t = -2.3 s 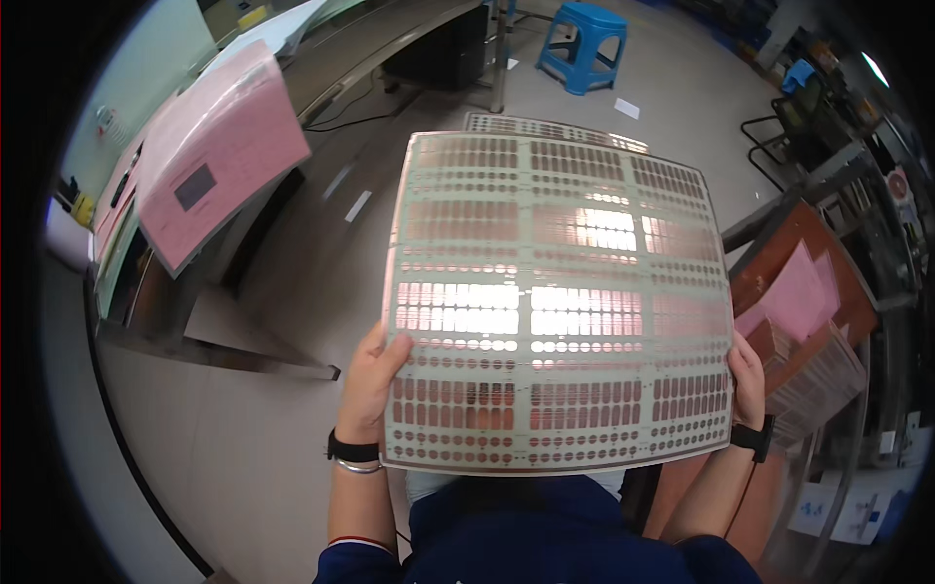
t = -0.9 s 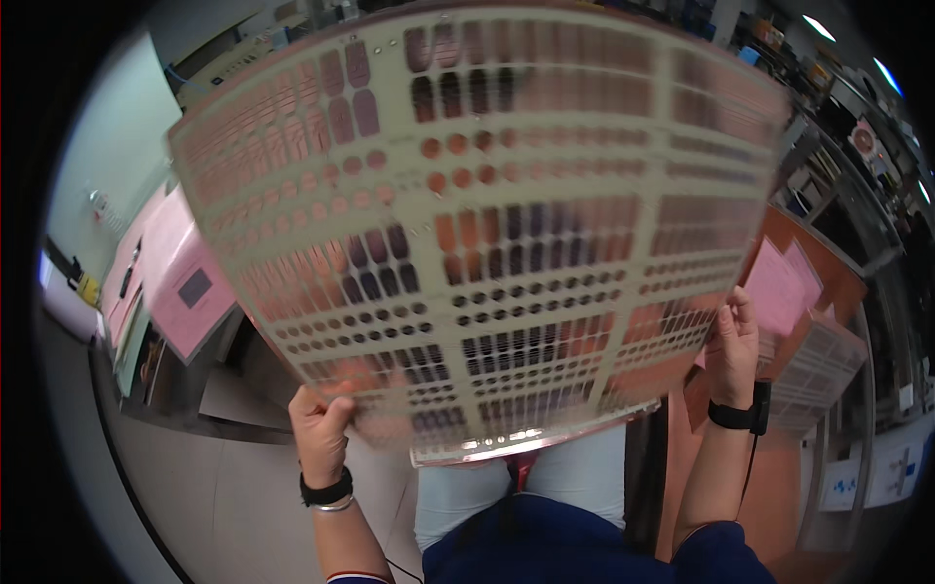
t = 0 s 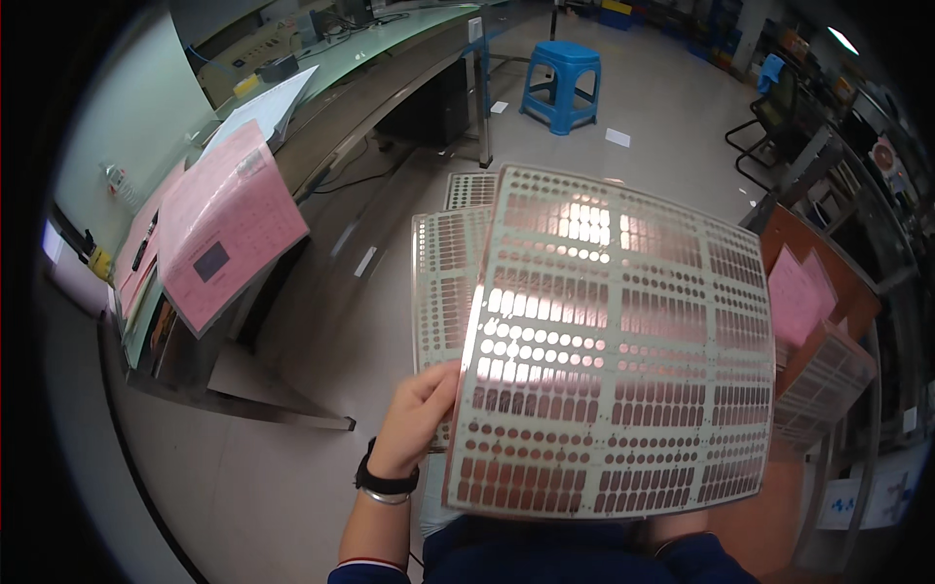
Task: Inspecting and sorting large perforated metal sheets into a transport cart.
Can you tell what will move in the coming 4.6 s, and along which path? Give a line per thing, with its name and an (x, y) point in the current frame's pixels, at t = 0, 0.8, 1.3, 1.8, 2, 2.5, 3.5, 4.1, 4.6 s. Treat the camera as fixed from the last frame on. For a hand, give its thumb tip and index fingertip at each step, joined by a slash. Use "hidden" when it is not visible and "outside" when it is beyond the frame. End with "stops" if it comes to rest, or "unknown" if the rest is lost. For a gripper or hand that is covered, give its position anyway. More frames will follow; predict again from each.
perforated copper and green sheet: (643, 343) (665, 340) (669, 343) (628, 330) (599, 317) (596, 318) (570, 284) (564, 303) (570, 218)
left hand: (450, 383)/(468, 369) (501, 448)/(514, 430) (495, 443)/(513, 422) (485, 432)/(496, 406) (458, 424)/(470, 400) (433, 417)/(442, 392) (431, 405)/(444, 363) (398, 402)/(409, 360) (463, 419)/(485, 365)
right hand: (730, 338)/(701, 328) (753, 349)/(725, 336) (760, 349)/(731, 334) (762, 338)/(733, 322) (751, 337)/(725, 324) (744, 334)/(726, 317) (705, 343)/(686, 321) (763, 347)/(722, 322) (678, 383)/(661, 339)

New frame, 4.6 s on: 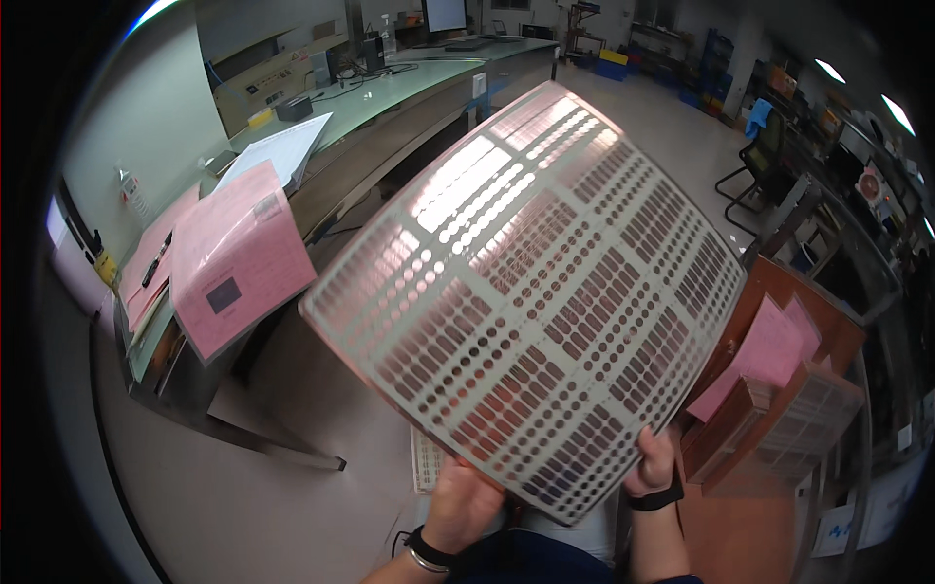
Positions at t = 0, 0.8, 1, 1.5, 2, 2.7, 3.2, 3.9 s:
perforated copper and green sheet: (548, 285) (529, 368) (521, 372) (510, 376) (540, 360) (743, 331) (846, 493) (793, 520)
left hand: (449, 460)/(470, 413) (417, 426)/(432, 403) (414, 423)/(428, 404) (393, 422)/(404, 399) (376, 420)/(394, 406) (466, 456)/(488, 416) (422, 409)/(434, 384) (438, 417)/(449, 399)
right hand: (648, 429)/(632, 391) (697, 422)/(685, 399) (691, 421)/(680, 398) (683, 424)/(673, 399) (668, 436)/(668, 404) (718, 452)/(715, 400) unknown

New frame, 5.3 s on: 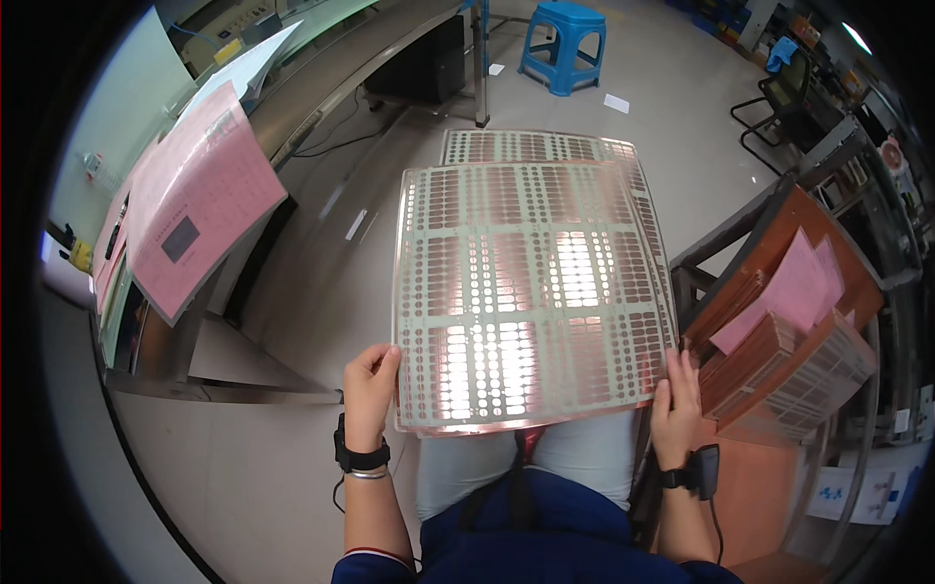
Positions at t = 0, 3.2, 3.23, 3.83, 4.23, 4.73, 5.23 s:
perforated copper and green sheet: (529, 289) (544, 213) (540, 211) (568, 307) (564, 213) (533, 287) (567, 322)
left hand: (395, 352)/(399, 347) (507, 433)/(501, 385) (506, 435)/(498, 381) (346, 380)/(403, 357) (440, 382)/(449, 347) (356, 371)/(373, 353) (383, 369)/(412, 361)
right hand: (669, 383)/(676, 353) (716, 342)/(704, 309) (719, 347)/(701, 313) (718, 351)/(698, 323) (652, 372)/(643, 335) (737, 359)/(712, 349) (720, 346)/(709, 349)

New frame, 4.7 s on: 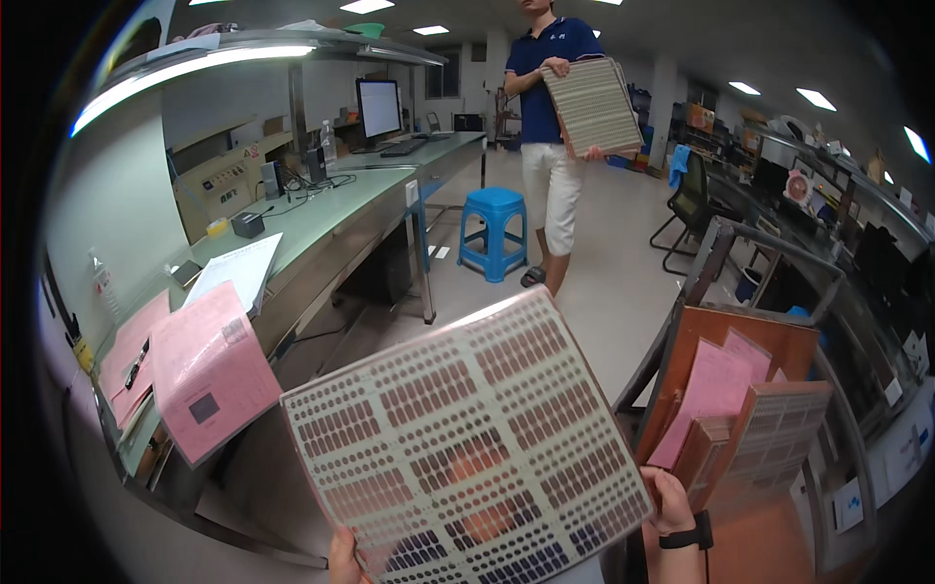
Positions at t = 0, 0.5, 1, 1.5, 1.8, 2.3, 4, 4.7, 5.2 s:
perforated copper and green sheet: (467, 460) (498, 482) (505, 481) (491, 472) (489, 439) (512, 476) (828, 448) (788, 524) (769, 443)
left hand: (343, 527)/(356, 517) (365, 527)/(387, 522) (376, 525)/(399, 518) (354, 515)/(369, 509) (339, 522)/(339, 513) (373, 496)/(362, 475) (422, 521)/(435, 509) (403, 503)/(411, 492) (402, 510)/(410, 499)
right hand: (661, 469)/(637, 470) (643, 464)/(636, 470) (651, 463)/(642, 463) (642, 461)/(632, 461) (668, 423)/(658, 422) (659, 411)/(643, 406) (863, 513)/(870, 485) (834, 507)/(829, 508) (709, 472)/(743, 459)

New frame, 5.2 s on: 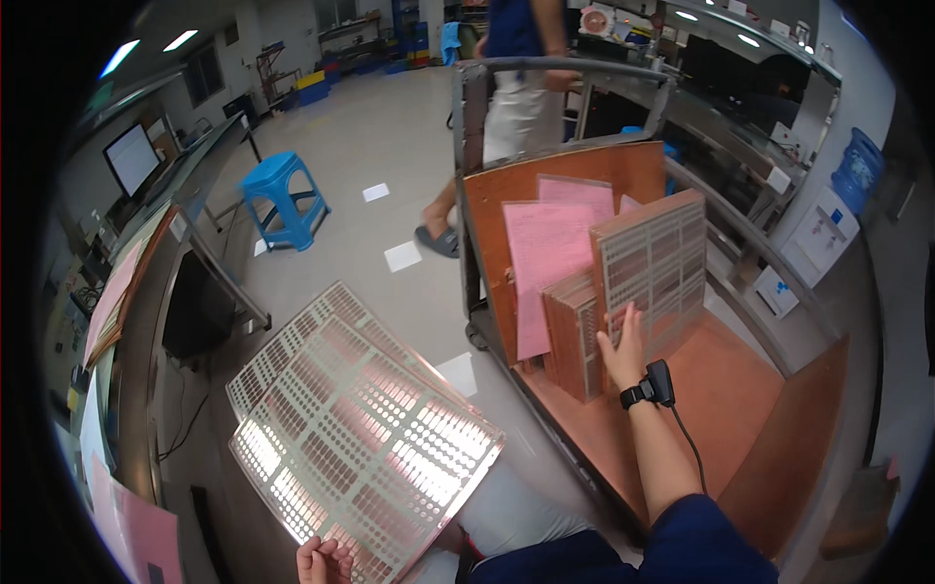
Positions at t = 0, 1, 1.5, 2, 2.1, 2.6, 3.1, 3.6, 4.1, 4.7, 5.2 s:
perforated copper and green sheet: (358, 441) (360, 450) (355, 454) (363, 445) (357, 443) (363, 441) (299, 399) (349, 464) (335, 467) (386, 463) (337, 439)
left hand: (314, 554)/(315, 538) (326, 561)/(329, 564) (307, 574)/(324, 570) (301, 583)/(320, 579) (300, 582)/(319, 578) outside/(311, 577) (317, 564)/(307, 539) outside/(293, 566) outside (276, 570)/(270, 544) outside/(288, 548)
right hand: (600, 333)/(633, 303) (501, 449)/(483, 438) (510, 436)/(497, 421) (526, 438)/(525, 454) (520, 438)/(528, 455) (493, 424)/(477, 423) (447, 452)/(426, 435) (523, 370)/(498, 364) (488, 380)/(476, 378) (474, 322)/(420, 330) (468, 381)/(442, 376)

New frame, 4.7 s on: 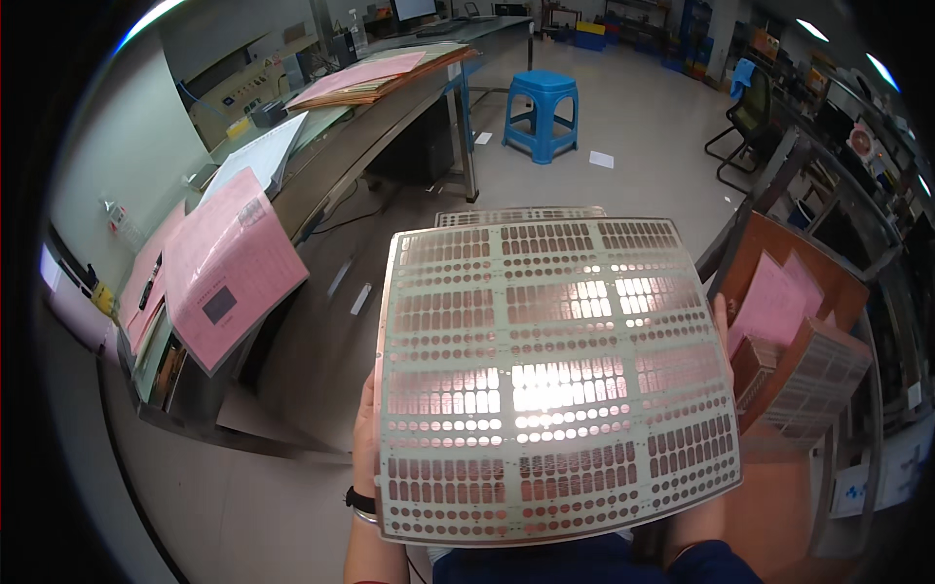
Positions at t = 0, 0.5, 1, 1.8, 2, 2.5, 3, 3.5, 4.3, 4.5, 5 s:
perforated copper and green sheet: (562, 372) (536, 323) (534, 307) (544, 349) (552, 349) (546, 252) (523, 331) (532, 310) (553, 366) (548, 364) (540, 356)
left hand: (389, 385)/(402, 360) (399, 408)/(433, 377) (416, 415)/(420, 384) (395, 418)/(405, 397) (390, 416)/(403, 391) (378, 420)/(417, 377) (374, 412)/(381, 385) (343, 398)/(345, 386) (374, 396)/(391, 371) (374, 402)/(385, 378) (371, 399)/(376, 379)
right hand: (730, 318)/(689, 294) (684, 358)/(665, 340) (736, 377)/(707, 359) (692, 394)/(669, 391) (695, 387)/(673, 381) (674, 387)/(663, 363) (753, 379)/(731, 356) (734, 355)/(722, 338) (719, 340)/(712, 308) (715, 352)/(712, 316) (713, 361)/(702, 325)

